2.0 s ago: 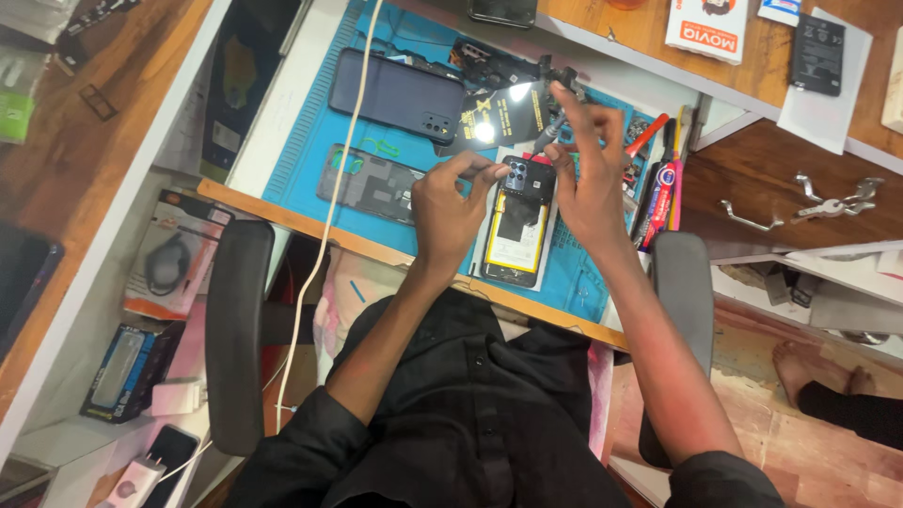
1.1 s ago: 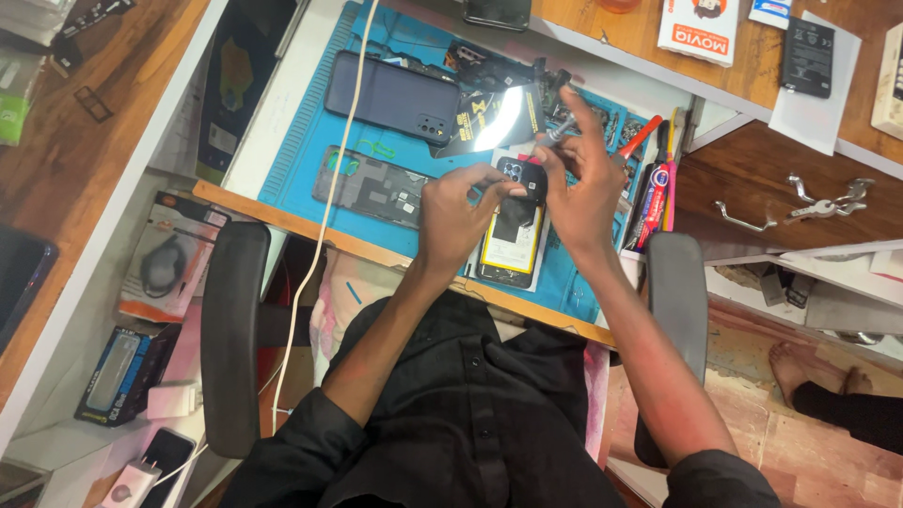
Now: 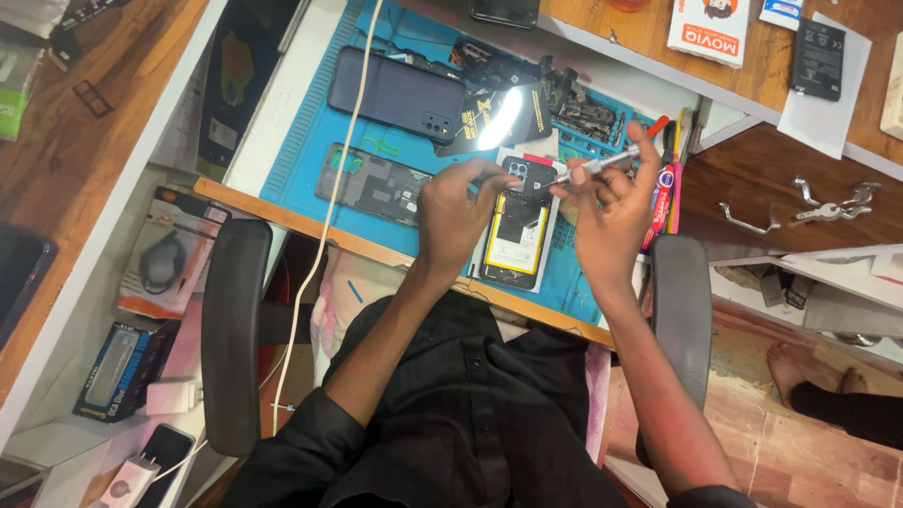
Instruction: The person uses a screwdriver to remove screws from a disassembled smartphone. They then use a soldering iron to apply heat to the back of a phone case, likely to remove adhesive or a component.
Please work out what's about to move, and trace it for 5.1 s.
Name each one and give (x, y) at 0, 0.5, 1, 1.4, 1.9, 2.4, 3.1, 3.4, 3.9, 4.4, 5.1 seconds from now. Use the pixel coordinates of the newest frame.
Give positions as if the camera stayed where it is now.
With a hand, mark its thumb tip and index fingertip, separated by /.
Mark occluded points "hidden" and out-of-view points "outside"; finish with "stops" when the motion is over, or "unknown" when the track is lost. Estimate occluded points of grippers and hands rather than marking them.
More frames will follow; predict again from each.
silver precision screwdriver: (598, 165) (585, 166) (579, 166) (580, 166) (578, 167) (567, 170) (554, 175) (550, 172) (549, 175) (552, 173) (560, 177)
left hand: (511, 176)/(506, 176) (506, 172)/(498, 173) (506, 173)/(498, 175) (507, 175)/(497, 176) (509, 176)/(499, 177) (510, 177)/(498, 177) (512, 179)/(499, 178) (509, 184)/(497, 178) (511, 191)/(498, 183) (518, 195)/(506, 184) (514, 198)/(505, 188)
right hand: (573, 167)/(631, 121) (560, 171)/(610, 125) (552, 174)/(601, 127) (556, 172)/(606, 126) (555, 173)/(605, 127) (550, 175)/(587, 126) (548, 188)/(571, 142) (543, 184)/(558, 138) (532, 188)/(562, 135) (542, 186)/(563, 131) (537, 186)/(603, 136)

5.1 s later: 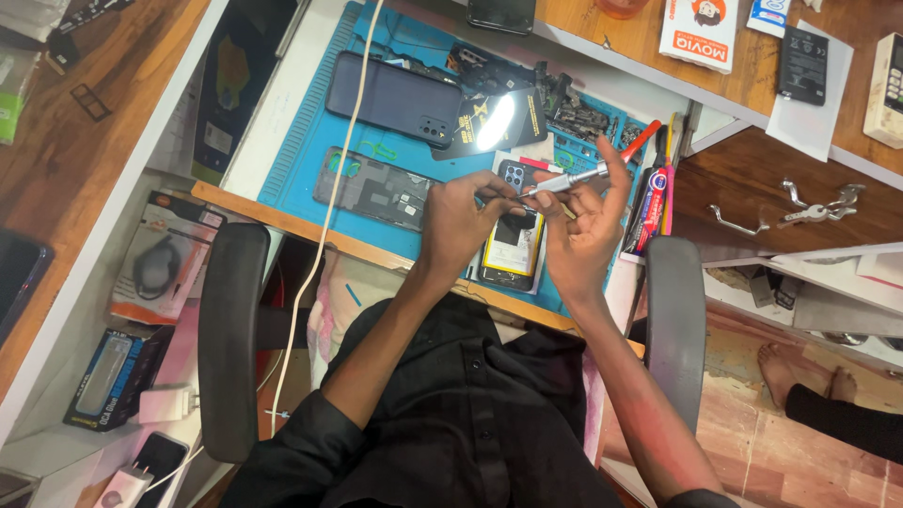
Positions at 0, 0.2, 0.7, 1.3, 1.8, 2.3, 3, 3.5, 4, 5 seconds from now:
silver precision screwdriver: (563, 182) (563, 182) (599, 142) (580, 145) (573, 147) (561, 148) (572, 144) (571, 146) (575, 145) (538, 174)
left hand: (516, 203)/(507, 193) (516, 200)/(509, 190) (518, 195)/(503, 191) (485, 171)/(485, 173) (487, 169)/(484, 173) (490, 173)/(487, 174) (510, 187)/(489, 182) (504, 182)/(495, 181) (514, 197)/(497, 188) (510, 197)/(495, 188)
right hand: (540, 191)/(604, 142) (542, 191)/(606, 142) (575, 151)/(638, 98) (570, 156)/(611, 98) (563, 157)/(595, 104) (553, 157)/(572, 105) (562, 161)/(589, 110) (550, 159)/(582, 107) (550, 157)/(588, 105) (531, 185)/(573, 128)

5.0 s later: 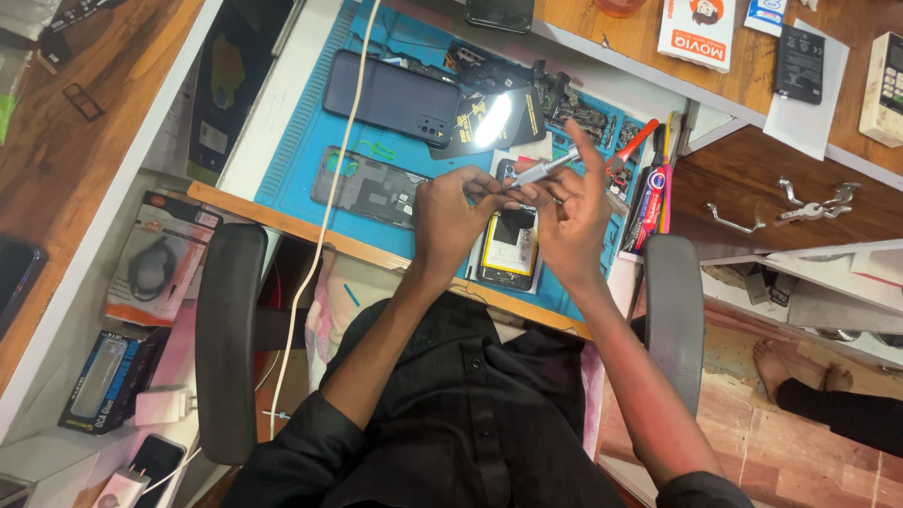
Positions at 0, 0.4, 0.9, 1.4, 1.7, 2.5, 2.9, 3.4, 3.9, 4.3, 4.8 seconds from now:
silver precision screwdriver: (538, 172) (532, 176) (537, 155) (527, 155) (513, 160) (506, 159) (506, 158) (508, 153) stops
left hand: (509, 196)/(494, 186) (510, 192)/(496, 179) (515, 205)/(485, 149) (514, 206)/(490, 155) (512, 201)/(489, 158) (509, 200)/(492, 163) (508, 203)/(496, 173) (535, 270)/(512, 262) (536, 287)/(531, 263) (538, 288)/(526, 267) (537, 289)/(534, 261)
right hand: (531, 183)/(573, 126) (528, 186)/(558, 135) (527, 167)/(568, 112) (528, 170)/(542, 116) (522, 169)/(518, 129) (525, 169)/(505, 133) (519, 169)/(497, 125) (530, 169)/(504, 123) (509, 167)/(515, 119) (523, 166)/(505, 128) (514, 160)/(510, 116)

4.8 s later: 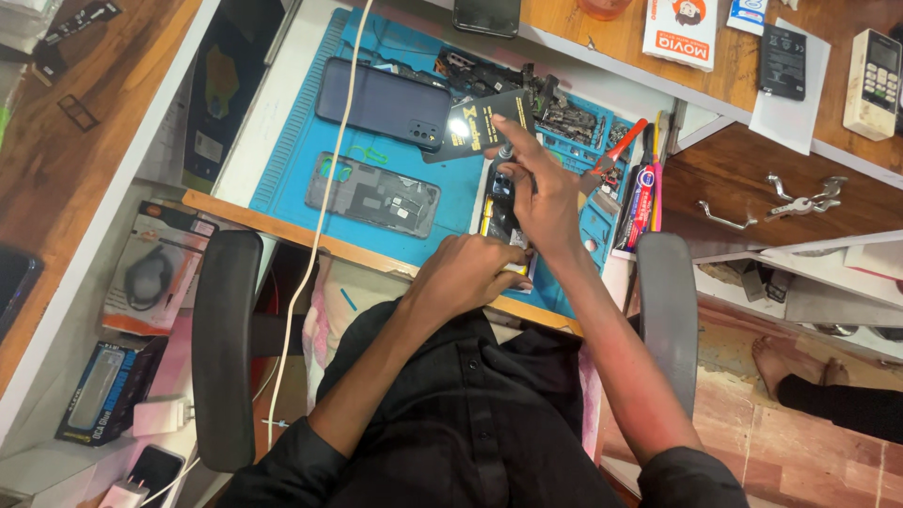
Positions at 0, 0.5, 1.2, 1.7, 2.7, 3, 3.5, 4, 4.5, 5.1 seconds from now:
silver precision screwdriver: (502, 152) (522, 147) (711, 163) hidden hidden hidden hidden (556, 153) (547, 155) (535, 158)
left hand: (532, 289)/(528, 261) (532, 278)/(516, 264) (587, 231)/(588, 212) (590, 232)/(610, 209) (602, 243)/(609, 220) (605, 242)/(608, 219) (603, 243)/(605, 221) (570, 307)/(572, 290) (541, 326)/(545, 310) (449, 235)/(441, 211)
right hand: (506, 162)/(500, 118) (518, 158)/(538, 105) (687, 136)/(687, 137) (638, 128)/(639, 118) (635, 132)/(636, 130) (633, 131)/(639, 130) (642, 123)/(646, 123) (538, 151)/(538, 146) (484, 197)/(458, 192) (502, 165)/(501, 149)

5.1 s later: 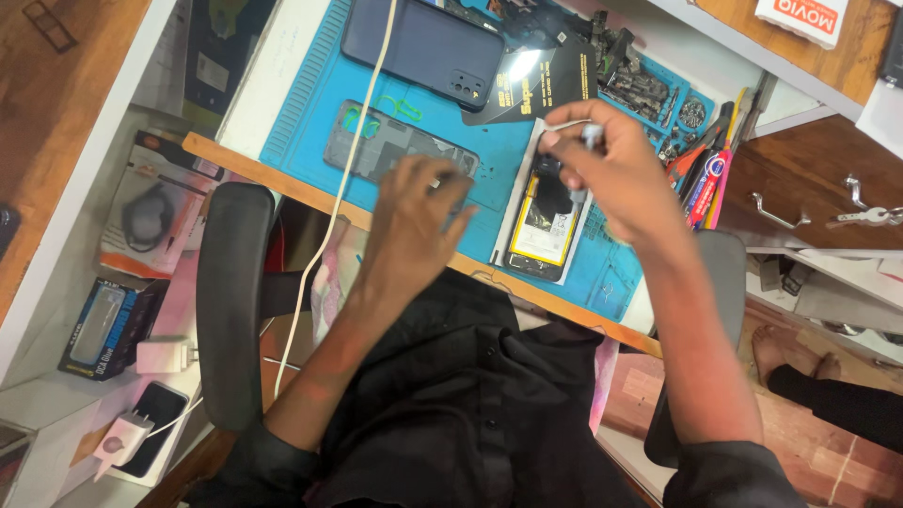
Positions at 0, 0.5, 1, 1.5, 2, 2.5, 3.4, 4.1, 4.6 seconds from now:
silver precision screwdriver: (587, 138) (555, 154) (528, 133) (519, 135) (543, 125) (520, 129) hidden (756, 89) (534, 133)
left hand: (473, 215)/(468, 186) (460, 197)/(444, 158) (459, 197)/(448, 161) (458, 196)/(450, 160) (459, 195)/(450, 162) (459, 194)/(449, 161) (468, 205)/(477, 177) (467, 202)/(466, 177) (467, 204)/(465, 178)
right hand: (547, 142)/(547, 121) (565, 132)/(564, 108) (498, 171)/(500, 159) (505, 172)/(502, 160) (514, 161)/(521, 150) (503, 159)/(512, 152) (754, 124)/(747, 134) (713, 110)/(708, 106) (502, 173)/(508, 162)

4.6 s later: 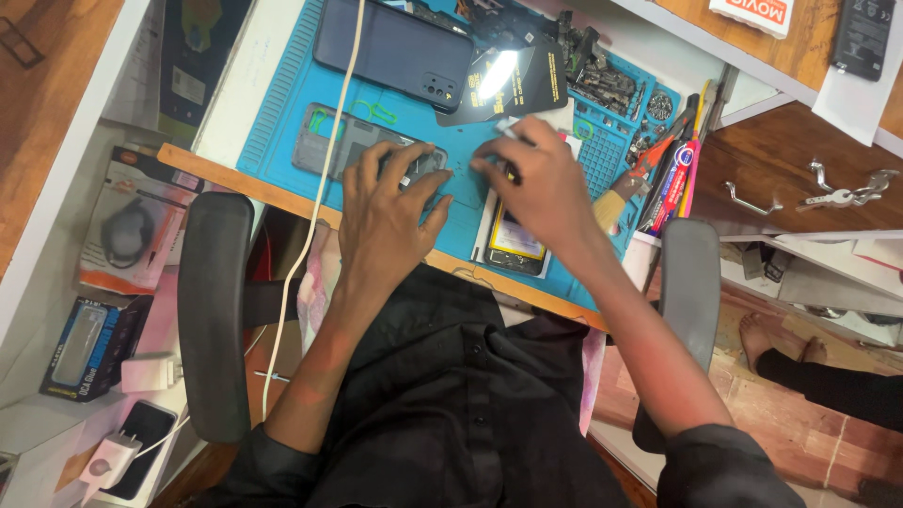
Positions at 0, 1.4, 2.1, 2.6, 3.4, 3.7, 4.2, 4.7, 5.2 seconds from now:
silver precision screwdriver: (508, 130) (563, 198) (603, 242) (497, 126) (521, 123) (524, 122) (505, 132) (508, 131) (511, 150)
left hand: (447, 202)/(443, 177) (523, 281)/(501, 238) (527, 289)/(492, 250) (426, 152)/(418, 141) (447, 179)/(442, 159) (448, 180)/(442, 160) (445, 175)/(441, 161) (448, 180)/(440, 161) (482, 203)/(473, 163)
right hand: (479, 171)/(485, 160) (510, 252)/(522, 268) (503, 305)/(526, 284) (481, 157)/(486, 149) (501, 136)/(528, 81) (506, 131)/(544, 72) (491, 146)/(519, 82) (496, 138)/(538, 77) (525, 147)/(530, 104)

